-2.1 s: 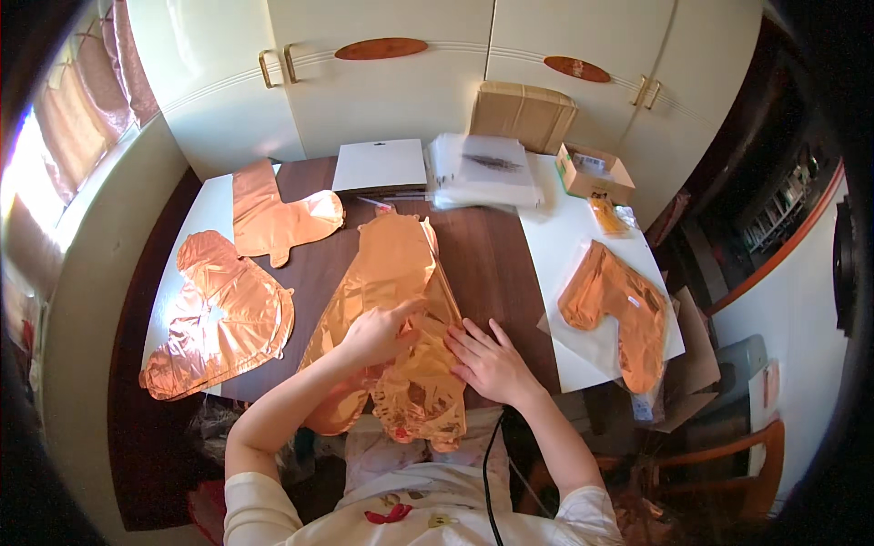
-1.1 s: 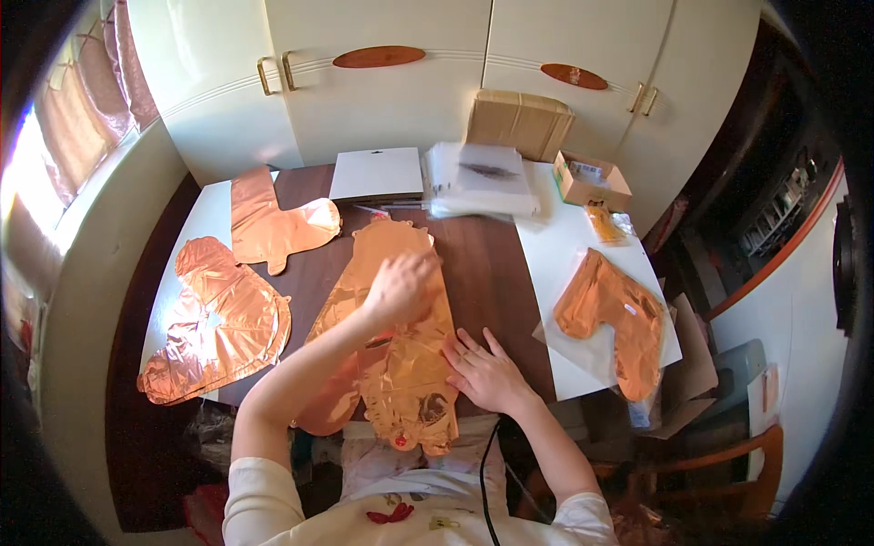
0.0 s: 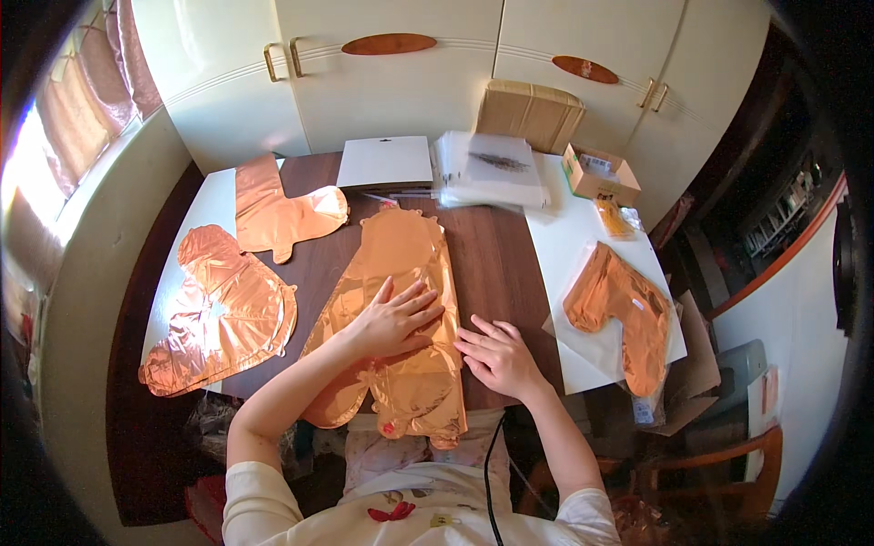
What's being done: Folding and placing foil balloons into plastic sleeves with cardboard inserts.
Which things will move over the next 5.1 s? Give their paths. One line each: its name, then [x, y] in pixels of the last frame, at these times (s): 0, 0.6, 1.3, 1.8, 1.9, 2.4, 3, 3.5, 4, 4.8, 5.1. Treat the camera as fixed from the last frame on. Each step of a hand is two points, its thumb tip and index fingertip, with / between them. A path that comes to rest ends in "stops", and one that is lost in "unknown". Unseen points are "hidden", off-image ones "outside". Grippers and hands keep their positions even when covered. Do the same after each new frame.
left hand: [428, 341]/[440, 306] [432, 341]/[438, 304] [450, 324]/[455, 285] [456, 299]/[450, 256] [457, 297]/[450, 252] [452, 303]/[446, 235] [455, 267]/[445, 220] [449, 235]/[441, 198] [456, 353]/[450, 343] [411, 275]/[410, 251] [364, 340]/[367, 308]
right hand: [469, 357]/[458, 343] [476, 366]/[462, 347] [474, 367]/[465, 353] [474, 367]/[465, 355] [473, 366]/[465, 356] [478, 372]/[467, 359] [480, 376]/[467, 365] [477, 375]/[466, 365] [478, 376]/[468, 366] [487, 377]/[478, 371] [478, 309]/[481, 278]

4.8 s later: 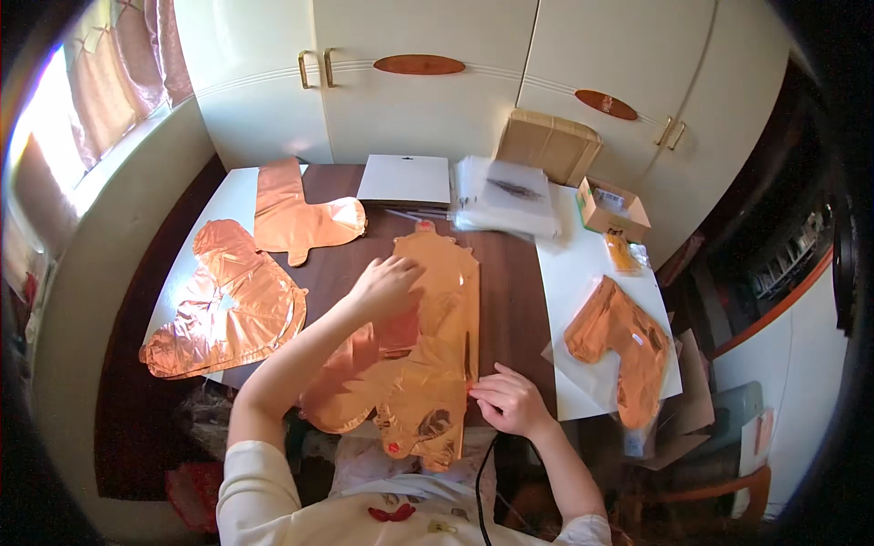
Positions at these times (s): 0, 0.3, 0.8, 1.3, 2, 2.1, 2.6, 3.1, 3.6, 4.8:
rose gold foil balloon: [421, 341] [419, 340] [422, 341] [424, 342] [414, 346] [400, 347] [412, 345] [421, 345] stops
left hand: [420, 292]/[421, 269] [367, 349]/[374, 319] [395, 354]/[401, 318] [397, 365]/[402, 329] [312, 414]/[304, 410] [305, 421]/[305, 421] [427, 426]/[420, 417] [397, 355]/[392, 318] [394, 332]/[394, 287] [395, 350]/[393, 301]
right hand: [483, 396]/[475, 390] [481, 330]/[487, 301] [470, 315]/[485, 286] [458, 326]/[476, 291] unknown

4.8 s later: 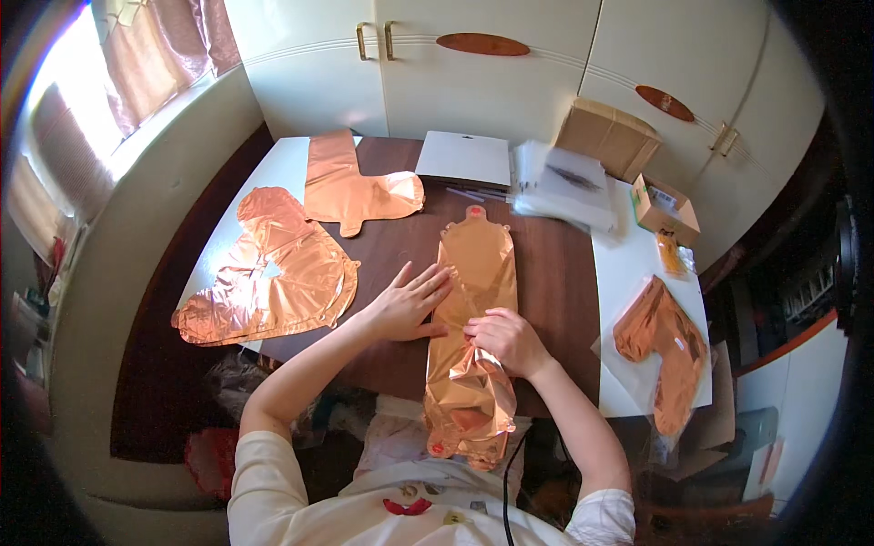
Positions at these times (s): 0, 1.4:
right hand: [478, 343]/[472, 337] [445, 397]/[424, 376]

